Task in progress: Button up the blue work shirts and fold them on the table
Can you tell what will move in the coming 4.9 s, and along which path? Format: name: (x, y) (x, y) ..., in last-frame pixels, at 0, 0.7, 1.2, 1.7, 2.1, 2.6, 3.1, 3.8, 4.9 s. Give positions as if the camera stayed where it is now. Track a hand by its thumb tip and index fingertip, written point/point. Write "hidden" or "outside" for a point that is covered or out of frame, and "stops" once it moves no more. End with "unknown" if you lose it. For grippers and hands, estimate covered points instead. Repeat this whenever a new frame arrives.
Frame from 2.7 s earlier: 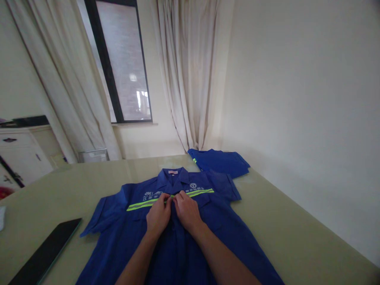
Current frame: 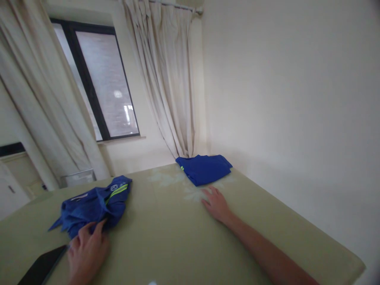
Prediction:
blue work shirt with CEVA logo and reflective stripe: (205, 169) (205, 169) (187, 203) (186, 219) (188, 226) (185, 234) (185, 237) (194, 225) (171, 232)
right hand: (204, 199)/(201, 190) (165, 253)/(159, 224) (199, 197)/(205, 185) (200, 204)/(196, 193) (218, 179)/(217, 197) (190, 217)/(192, 215) (195, 228)/(194, 208) (213, 192)/(216, 186) (191, 225)/(191, 204)

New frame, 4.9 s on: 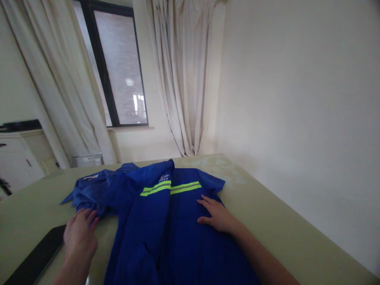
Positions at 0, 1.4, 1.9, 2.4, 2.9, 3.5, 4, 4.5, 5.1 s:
blue work shirt with CEVA logo and reflective stripe: (175, 226) (192, 217) (190, 218) (183, 216) (179, 203) (182, 205) (182, 207) (182, 207) (183, 212)

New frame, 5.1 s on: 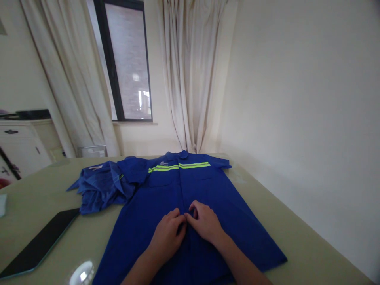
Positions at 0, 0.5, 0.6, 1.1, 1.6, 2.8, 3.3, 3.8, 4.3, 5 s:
blue work shirt with CEVA logo and reflective stripe: (183, 207) (184, 207) (184, 207) (184, 207) (184, 209) (185, 207) (187, 210) (186, 202) stops
left hand: (183, 223)/(186, 228) (184, 224)/(189, 217) (184, 223)/(189, 216) (185, 218)/(187, 218) (181, 215)/(182, 218) (184, 224)/(191, 218) (187, 255)/(195, 231) (181, 201)/(183, 203) (183, 201)/(186, 204) (185, 206)/(189, 200)
right hand: (188, 216)/(190, 212) (189, 219)/(188, 212) (192, 218)/(188, 212) (192, 217)/(186, 214) (189, 223)/(187, 218) (196, 217)/(186, 208) (191, 212)/(188, 207) (191, 208)/(188, 209) (190, 204)/(187, 208) (195, 205)/(189, 199)

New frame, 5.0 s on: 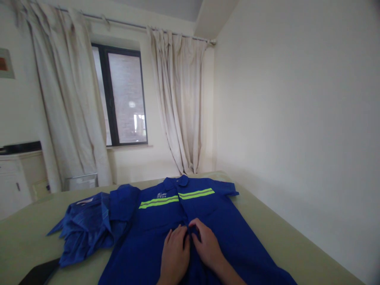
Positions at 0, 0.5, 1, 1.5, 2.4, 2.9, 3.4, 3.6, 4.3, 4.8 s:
blue work shirt with CEVA logo and reflective stripe: (187, 229) (189, 238) (186, 237) (186, 240) (190, 241) (188, 252) (184, 247) (183, 251) (185, 258) (185, 259)
left hand: (184, 238)/(189, 230) (188, 253)/(191, 246) (179, 223)/(182, 223) (181, 223)/(183, 224) (183, 226)/(188, 220) (191, 263)/(193, 250) (178, 220)/(179, 223) (177, 220)/(179, 221) (180, 215)/(182, 215) (178, 218)/(180, 214)
right hand: (195, 236)/(189, 229) (195, 228)/(188, 222) (188, 230)/(186, 227) (188, 227)/(185, 228) (193, 222)/(190, 221) (185, 226)/(181, 222) (184, 223)/(182, 227) (184, 222)/(183, 226) (185, 221)/(183, 224) (189, 223)/(184, 217)

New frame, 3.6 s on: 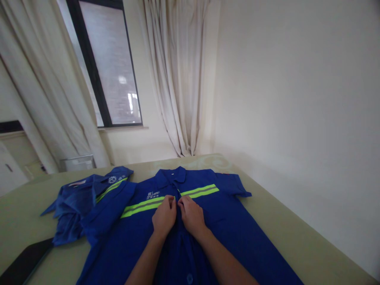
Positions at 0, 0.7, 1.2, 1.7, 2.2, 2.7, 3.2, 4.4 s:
left hand: (173, 200)/(175, 200) (176, 195)/(178, 196) (174, 198)/(176, 194) (177, 201)/(177, 194) (174, 186)/(175, 184) (175, 183)/(177, 182) (175, 182)/(176, 181) (189, 270)/(191, 239)
right hand: (180, 202)/(178, 205) (180, 201)/(178, 204) (184, 202)/(180, 197) (176, 188)/(175, 186) (177, 187)/(177, 186) (179, 184)/(178, 186) (178, 184)/(178, 187) (180, 181)/(183, 181)

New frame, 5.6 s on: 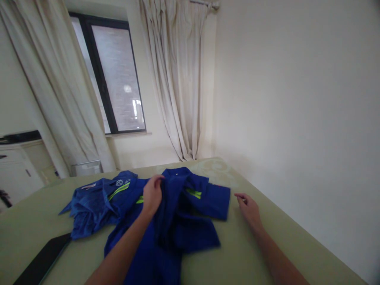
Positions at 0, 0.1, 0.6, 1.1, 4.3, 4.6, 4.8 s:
blue work shirt with CEVA logo and reflective stripe: (166, 218) (154, 200) (105, 202) (105, 202) (177, 236) (181, 195) (174, 199)
left hand: (161, 183)/(167, 182) (140, 164)/(149, 158) (130, 218)/(141, 205) (177, 228)/(179, 214) unknown
right hand: (238, 197)/(235, 196) (238, 197)/(234, 196) (227, 199)/(224, 198) (181, 221)/(176, 213) (228, 188)/(226, 180) (232, 168)/(229, 157) (224, 185)/(223, 180)

